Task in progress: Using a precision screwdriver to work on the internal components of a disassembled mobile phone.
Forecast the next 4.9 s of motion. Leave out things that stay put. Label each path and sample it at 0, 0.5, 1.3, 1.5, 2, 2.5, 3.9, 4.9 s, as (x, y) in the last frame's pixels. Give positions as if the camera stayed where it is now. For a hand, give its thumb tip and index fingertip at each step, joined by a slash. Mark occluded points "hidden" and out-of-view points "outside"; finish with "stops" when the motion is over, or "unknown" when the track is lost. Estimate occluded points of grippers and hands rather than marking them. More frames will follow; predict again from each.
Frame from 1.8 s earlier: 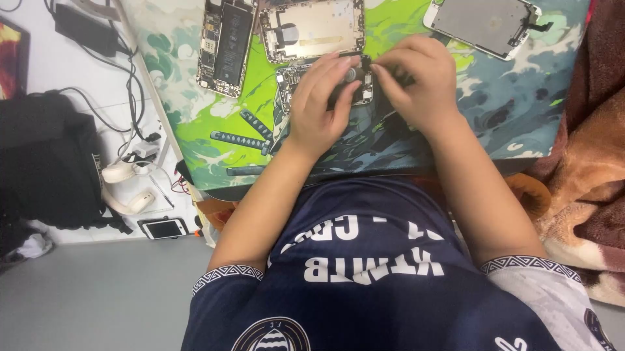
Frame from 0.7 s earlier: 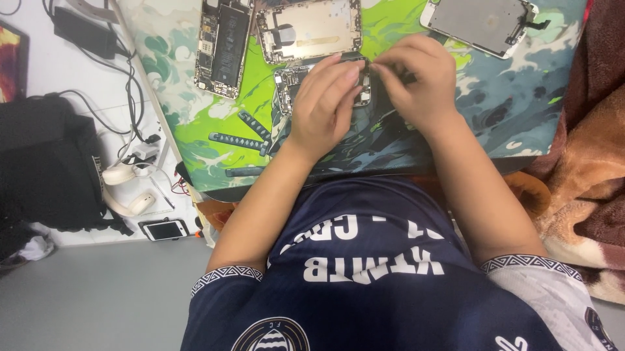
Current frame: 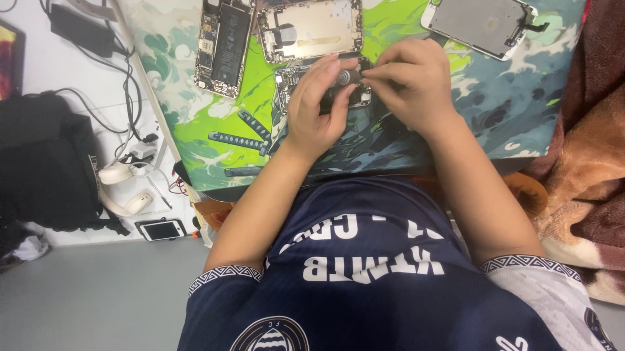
precision screwdriver: (346, 77) (345, 78) (335, 84) (348, 86) (354, 91) (360, 97) (346, 104) (346, 94)
left hand: (354, 85)/(339, 68) (350, 85)/(340, 73) (344, 88)/(329, 81) (356, 90)/(347, 82) (351, 92)/(359, 91) (357, 99)/(372, 100) (354, 97)/(351, 90) (354, 98)/(344, 94)

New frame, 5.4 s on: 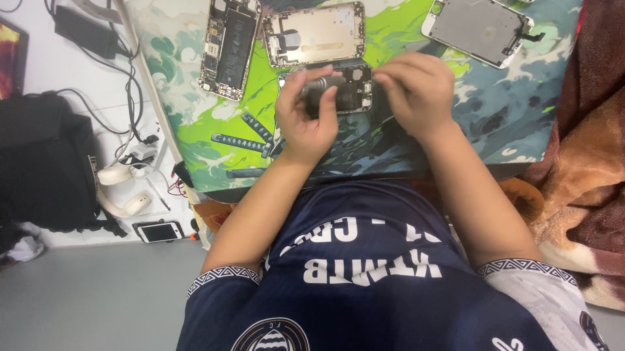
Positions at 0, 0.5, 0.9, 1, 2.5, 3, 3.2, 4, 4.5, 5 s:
precision screwdriver: (318, 86) (324, 75) (325, 75) (322, 74) (349, 80) (356, 84) (359, 86) (359, 82) (356, 79) (353, 77)
opened phone with exposed circuit board and battery: (325, 91) (325, 91) (325, 91) (325, 91) (315, 85) stops
left hand: (333, 88)/(304, 73) (330, 80)/(320, 69) (329, 80)/(322, 69) (328, 79)/(320, 68) (353, 88)/(346, 73) (358, 91)/(369, 88) (350, 106)/(371, 94) (347, 102)/(367, 81) (358, 87)/(361, 75) (356, 85)/(351, 69)
right hand: (374, 73)/(377, 74) (372, 67)/(383, 71) (403, 62)/(400, 84) (401, 64)/(398, 80) (352, 82)/(370, 87) (371, 72)/(378, 88) (363, 73)/(379, 89) (367, 69)/(383, 90) (360, 74)/(375, 90) (353, 83)/(371, 89)

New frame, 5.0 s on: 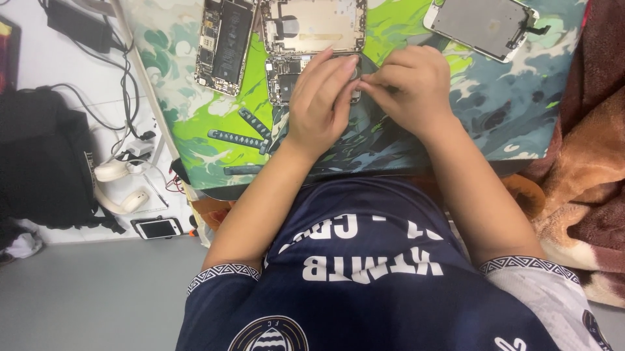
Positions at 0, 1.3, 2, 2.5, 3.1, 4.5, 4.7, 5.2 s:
precision screwdriver: (353, 72) hidden (348, 72) hidden hidden hidden (364, 86) (362, 75)
left hand: (356, 80)/(352, 65) (352, 106)/(363, 79) (354, 79)/(346, 62) (356, 82)/(356, 71) (355, 81)/(354, 70) (353, 85)/(361, 76) (357, 103)/(377, 85) (354, 97)/(368, 75)
right hand: (353, 78)/(372, 84) (360, 74)/(377, 88) (352, 78)/(373, 86) (355, 78)/(372, 85) (355, 78)/(374, 84) (360, 76)/(376, 86) (375, 68)/(389, 90) (364, 70)/(381, 87)

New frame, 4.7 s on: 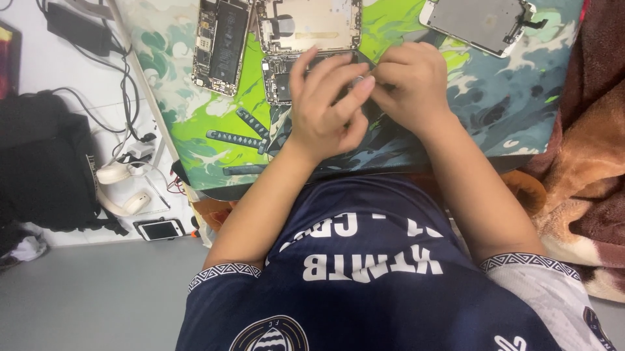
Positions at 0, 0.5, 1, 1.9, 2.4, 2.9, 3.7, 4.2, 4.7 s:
precision screwdriver: (359, 83) (357, 73) (359, 76) (365, 76) (340, 64) (347, 66) hidden hidden hidden
left hand: (354, 101)/(372, 82) (350, 95)/(362, 72) (349, 95)/(368, 77) (359, 92)/(375, 77) (351, 72)/(337, 55) (354, 73)/(349, 56) (352, 81)/(360, 65) (338, 70)/(341, 72) (356, 59)/(363, 41)
right hand: (372, 65)/(386, 87) (360, 67)/(378, 84) (369, 63)/(380, 84) (372, 63)/(387, 82) (350, 75)/(372, 83) (350, 75)/(370, 81) (366, 66)/(374, 81) (363, 69)/(377, 84) (359, 67)/(375, 83)

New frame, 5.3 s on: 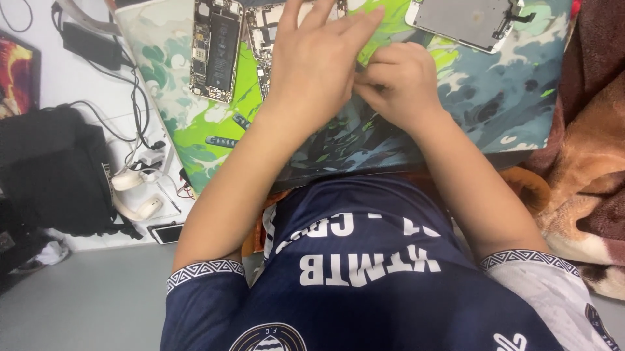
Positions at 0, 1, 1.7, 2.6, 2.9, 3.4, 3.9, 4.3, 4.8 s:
precision screwdriver: hidden hidden (320, 73) (311, 76) (328, 79) (339, 92) (350, 105) (334, 86) (322, 81)
left hand: (347, 56)/(377, 13) (345, 76)/(345, 46) (333, 81)/(309, 61) (326, 84)/(296, 65) (338, 88)/(324, 70) (340, 104)/(340, 89) (343, 124)/(357, 109) (347, 92)/(341, 82) (336, 89)/(308, 70)
right hand: (355, 70)/(367, 86) (343, 74)/(362, 85) (341, 81)/(361, 87) (352, 68)/(358, 70) (352, 64)/(359, 69) (356, 62)/(365, 73) (350, 65)/(361, 70) (353, 63)/(361, 71) (345, 80)/(354, 79)

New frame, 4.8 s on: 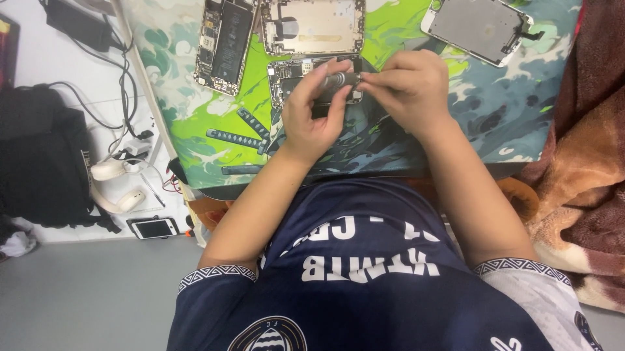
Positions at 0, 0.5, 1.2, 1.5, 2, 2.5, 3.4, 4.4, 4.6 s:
precision screwdriver: (337, 80) (330, 81) (347, 90) (354, 102) (351, 92) (332, 85) (326, 83) (343, 94) (346, 95)
left hand: (349, 89)/(326, 67) (340, 88)/(325, 71) (350, 99)/(347, 86) (337, 120)/(360, 109) (351, 110)/(358, 92) (345, 92)/(328, 73) (340, 91)/(318, 68) (351, 101)/(343, 87) (352, 102)/(346, 89)

